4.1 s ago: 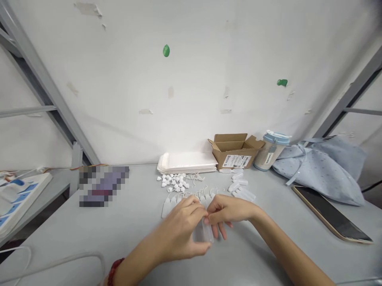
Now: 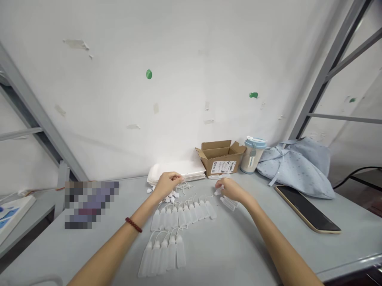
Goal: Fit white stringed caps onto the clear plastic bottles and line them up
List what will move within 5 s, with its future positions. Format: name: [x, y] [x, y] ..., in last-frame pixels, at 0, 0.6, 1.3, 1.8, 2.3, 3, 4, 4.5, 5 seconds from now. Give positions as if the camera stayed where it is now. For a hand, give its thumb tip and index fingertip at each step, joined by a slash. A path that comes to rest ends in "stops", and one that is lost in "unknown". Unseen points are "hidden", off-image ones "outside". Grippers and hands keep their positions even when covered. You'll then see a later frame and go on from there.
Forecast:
clear plastic bottle: [219, 191] [200, 187] [189, 197] [182, 208] [182, 207] [184, 207] [187, 215] [190, 249] [188, 250]
white stringed cap: [181, 178] [169, 194] [178, 201] [179, 200] [179, 199] [182, 198] [184, 203] [190, 234] hidden
left hand: [184, 177]/[183, 181] [170, 193]/[171, 195] [179, 202]/[181, 202] [176, 201]/[180, 201] [177, 203]/[183, 199] [177, 204]/[183, 199] [188, 226]/[189, 203] [189, 271]/[194, 239] [191, 270]/[186, 247]
right hand: [226, 192]/[216, 190] [203, 187]/[203, 185] [185, 199]/[186, 203] [180, 209]/[175, 209] [180, 207]/[179, 202] [184, 202]/[181, 195] [186, 202]/[188, 208] [199, 218]/[202, 224] [196, 239]/[198, 245]

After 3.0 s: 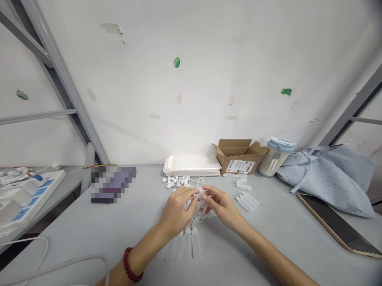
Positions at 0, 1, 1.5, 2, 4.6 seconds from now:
clear plastic bottle: [202, 200] [206, 209] [207, 242] stops
white stringed cap: [201, 191] [203, 197] [207, 228] hidden hidden
left hand: [195, 196]/[202, 193] [206, 220]/[209, 197] [207, 264]/[212, 233] [208, 263]/[203, 240] [213, 224]/[207, 220]
right hand: [203, 195]/[198, 189] [206, 195]/[207, 202] [217, 214]/[221, 220] [213, 233]/[215, 239] [242, 220]/[232, 228]

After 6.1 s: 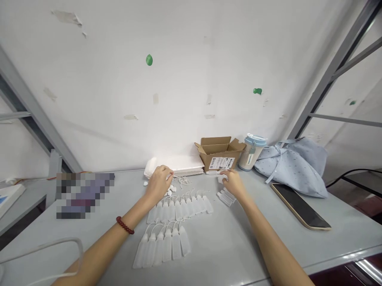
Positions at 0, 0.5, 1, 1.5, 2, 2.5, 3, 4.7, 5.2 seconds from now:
clear plastic bottle: hidden [211, 171] [204, 175] [172, 202] [171, 203] [172, 204] [171, 205] [171, 208] [169, 208]
white stringed cap: hidden [155, 187] [154, 197] [160, 203] [164, 203] stops
left hand: [171, 174]/[175, 175] [158, 188]/[158, 188] [155, 192]/[156, 192] [161, 197]/[161, 200] [164, 200]/[166, 203] [165, 201]/[168, 202] [167, 201]/[172, 199] [168, 205]/[168, 210] [169, 207]/[169, 211]
right hand: [227, 179]/[220, 174] [217, 174]/[210, 171] [207, 177]/[200, 172] [178, 205]/[168, 199] [178, 206]/[168, 200] [177, 206]/[168, 199] [174, 209]/[167, 200] unknown

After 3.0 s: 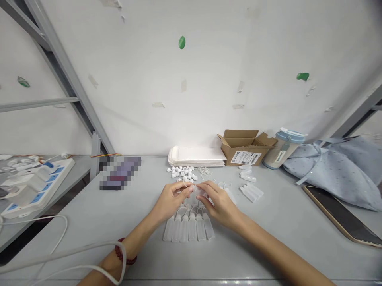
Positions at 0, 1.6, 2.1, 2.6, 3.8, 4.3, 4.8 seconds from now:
clear plastic bottle: [197, 191] [198, 194] [197, 194] [199, 197] [216, 184] [217, 184] [211, 184]
white stringed cap: [193, 188] [194, 189] [193, 190] [195, 192] [216, 177] [216, 176] [210, 180]
left hand: [194, 188]/[197, 186] [196, 191]/[195, 196] stops

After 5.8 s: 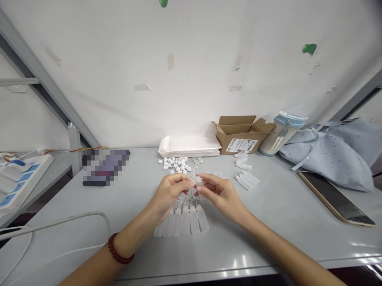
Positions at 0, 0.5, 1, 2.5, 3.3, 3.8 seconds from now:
clear plastic bottle: [198, 184] [199, 186] [213, 213] [209, 219] stops
white stringed cap: [196, 180] [199, 179] [212, 200] hidden [206, 208] [206, 208]
left hand: [194, 181]/[189, 191] [204, 198]/[203, 179] [215, 230]/[215, 206] [211, 232]/[206, 217] [189, 184]/[190, 192] [183, 180]/[184, 188]
right hand: [198, 188]/[195, 177] [199, 186]/[196, 178] [218, 200]/[220, 209] [214, 219]/[222, 221] [225, 187]/[231, 194] [239, 171]/[239, 175]

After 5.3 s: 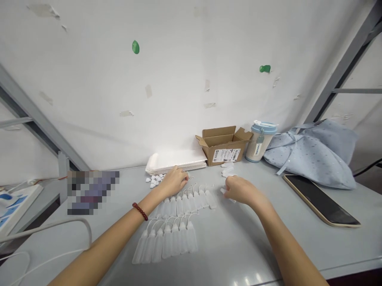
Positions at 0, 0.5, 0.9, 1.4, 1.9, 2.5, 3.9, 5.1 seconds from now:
clear plastic bottle: [226, 192] [224, 190] [186, 204] [181, 202] [182, 200] [182, 200] [198, 241] [198, 238]
white stringed cap: hidden [166, 170] [169, 186] [176, 194] [180, 194] [182, 195] hidden hidden
left hand: [187, 181]/[189, 183] [169, 167]/[169, 171] [168, 185]/[168, 190] [177, 195]/[176, 200] [180, 195]/[181, 194] [180, 196]/[186, 195] [206, 255]/[204, 237] [205, 251]/[202, 229]
right hand: [231, 195]/[230, 195] [225, 188]/[228, 190] [189, 206]/[192, 205] [183, 208]/[186, 206] [184, 205]/[184, 200] [182, 202]/[183, 193] [209, 234]/[209, 237] [207, 229]/[208, 229]

